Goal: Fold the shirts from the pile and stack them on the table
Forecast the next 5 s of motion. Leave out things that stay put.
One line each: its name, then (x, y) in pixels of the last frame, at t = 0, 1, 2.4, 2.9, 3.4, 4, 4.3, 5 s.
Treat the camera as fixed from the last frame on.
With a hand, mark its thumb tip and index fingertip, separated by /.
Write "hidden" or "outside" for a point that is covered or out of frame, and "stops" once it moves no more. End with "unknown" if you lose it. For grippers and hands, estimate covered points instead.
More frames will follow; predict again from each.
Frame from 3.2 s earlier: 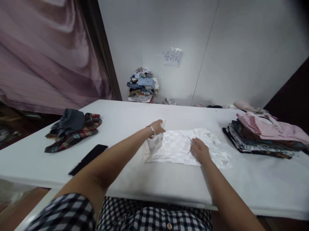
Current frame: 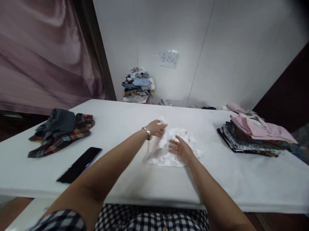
white checked satin shirt: (173, 147) (171, 147) (173, 147) (173, 148) (174, 130) (166, 154) (166, 155) (166, 156)
right hand: (178, 138)/(174, 135) (172, 148)/(173, 136) (192, 156)/(192, 151) (176, 156)/(174, 161) (182, 138)/(182, 140) (189, 171)/(182, 166) (188, 149)/(191, 145) (183, 149)/(183, 146)

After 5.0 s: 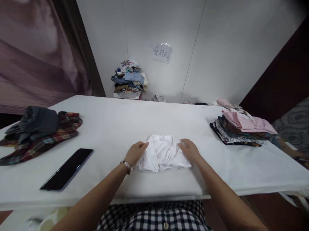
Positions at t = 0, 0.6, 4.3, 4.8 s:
left hand: (148, 144)/(147, 149) (143, 142)/(143, 143) (62, 143)/(54, 135) (43, 131)/(20, 132)

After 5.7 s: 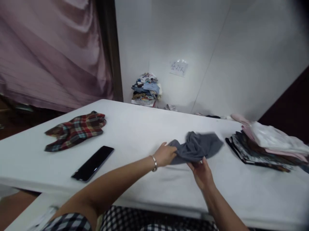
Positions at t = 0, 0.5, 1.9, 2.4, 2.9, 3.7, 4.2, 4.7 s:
gray long-sleeved shirt: (197, 147) (196, 157) (165, 153) (165, 148) (169, 149) (173, 152) (173, 154) (173, 155)
left hand: (176, 153)/(177, 156) (188, 164)/(185, 154) (146, 162)/(146, 158) (145, 160)/(146, 159) (146, 160)/(148, 158) (151, 165)/(151, 165) (150, 164)/(157, 152) (153, 170)/(154, 172)
right hand: (200, 158)/(197, 152) (199, 154)/(192, 154) (190, 150)/(186, 151) (189, 121)/(187, 118) (191, 170)/(188, 162) (205, 184)/(205, 191) (211, 177)/(209, 180) (220, 164)/(218, 166)

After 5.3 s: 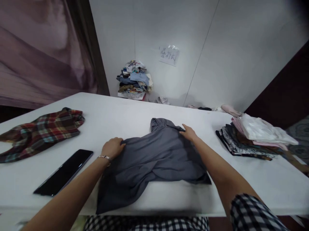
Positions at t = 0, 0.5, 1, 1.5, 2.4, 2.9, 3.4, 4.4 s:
gray long-sleeved shirt: (154, 159) (153, 143) (153, 146) (153, 150) (153, 150) (151, 154) (152, 142) (157, 152)
left hand: (124, 144)/(123, 141) (131, 122)/(130, 118) (135, 158)/(137, 147) (115, 193)/(121, 188) (125, 177)/(131, 163) (104, 185)/(108, 184) (120, 136)/(120, 138) (115, 154)/(115, 147)
right hand: (181, 133)/(181, 127) (185, 118)/(185, 115) (183, 169)/(181, 158) (193, 189)/(188, 178) (226, 176)/(216, 177) unknown

